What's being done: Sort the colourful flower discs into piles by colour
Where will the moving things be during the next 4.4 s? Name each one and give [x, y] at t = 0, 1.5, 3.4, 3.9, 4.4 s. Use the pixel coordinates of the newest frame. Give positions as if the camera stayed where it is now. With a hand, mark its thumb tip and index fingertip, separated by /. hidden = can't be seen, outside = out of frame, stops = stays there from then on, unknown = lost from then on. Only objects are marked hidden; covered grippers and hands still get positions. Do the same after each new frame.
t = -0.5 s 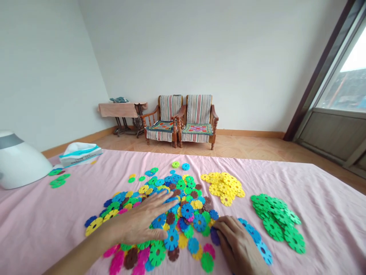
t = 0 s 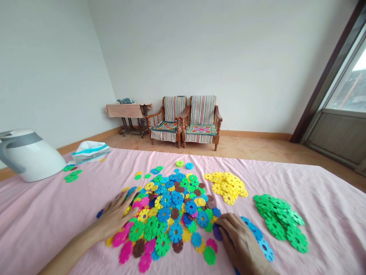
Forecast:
heap of mixed-colour flower discs: [166, 212] [181, 196] stops
left hand: [134, 208]/[135, 190] [179, 199]/[180, 193] [178, 167]/[185, 160] [181, 167]/[184, 166] [180, 167]/[185, 163]

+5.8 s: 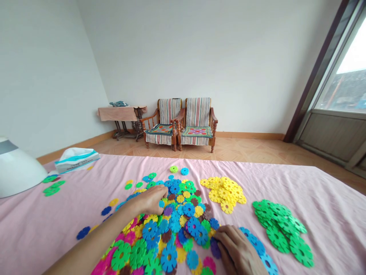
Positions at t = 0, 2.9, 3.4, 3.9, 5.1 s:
left hand: [160, 210]/[163, 202] [174, 173]/[181, 169] [171, 173]/[179, 171] [173, 173]/[181, 168] [154, 192]/[155, 186]

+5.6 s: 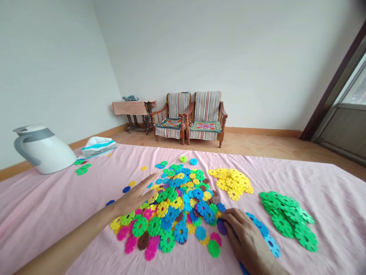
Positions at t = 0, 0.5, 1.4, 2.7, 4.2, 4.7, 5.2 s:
lime green flower disc: hidden hidden [181, 195] [183, 155] stops
heap of mixed-colour flower discs: [174, 205] [180, 206] [184, 204] stops
left hand: [154, 190]/[158, 174] [158, 230]/[159, 191] [181, 206]/[185, 193] [183, 161]/[182, 157] [168, 199]/[180, 192] [166, 202]/[182, 195] [171, 206]/[178, 199]
right hand: [227, 224]/[218, 222] [226, 223]/[220, 224] [228, 223]/[220, 222] [223, 224]/[213, 213] [225, 225]/[215, 217] stops

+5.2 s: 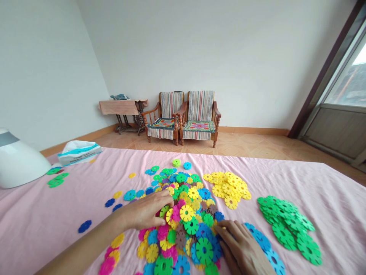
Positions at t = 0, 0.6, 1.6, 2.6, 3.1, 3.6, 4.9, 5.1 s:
lime green flower disc: [164, 211] [163, 214] [173, 158] [176, 162] [178, 163] hidden [177, 162] [177, 162]
left hand: [162, 223]/[170, 213] [160, 224]/[168, 214] [173, 163]/[173, 159] [173, 167]/[180, 159] [173, 166]/[183, 163] [182, 164]/[187, 162] [132, 195]/[133, 193] [144, 200]/[146, 195]

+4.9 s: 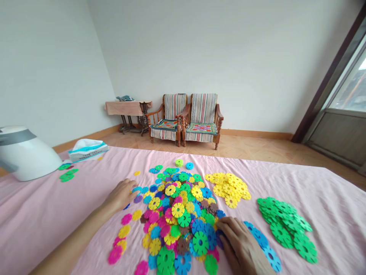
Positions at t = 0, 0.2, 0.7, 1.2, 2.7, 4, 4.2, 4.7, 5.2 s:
left hand: [137, 192]/[137, 190] [148, 197]/[150, 192] [147, 203]/[154, 197] [168, 181]/[170, 174] [169, 172]/[174, 170] [165, 174]/[170, 173] [166, 178]/[171, 176] [168, 179]/[170, 174] [166, 177]/[169, 173]

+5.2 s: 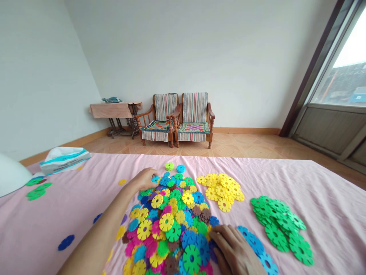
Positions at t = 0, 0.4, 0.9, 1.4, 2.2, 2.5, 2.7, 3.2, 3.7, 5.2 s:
light blue flower disc: [156, 180] [171, 168] [181, 166] stops
left hand: [156, 184]/[159, 179] [171, 173]/[173, 166] [180, 170]/[182, 166] [176, 170]/[181, 165] [175, 176]/[179, 177] [176, 174]/[180, 175] [179, 178]/[184, 177] [158, 186]/[160, 188] [171, 188]/[179, 185] [177, 170]/[186, 167]

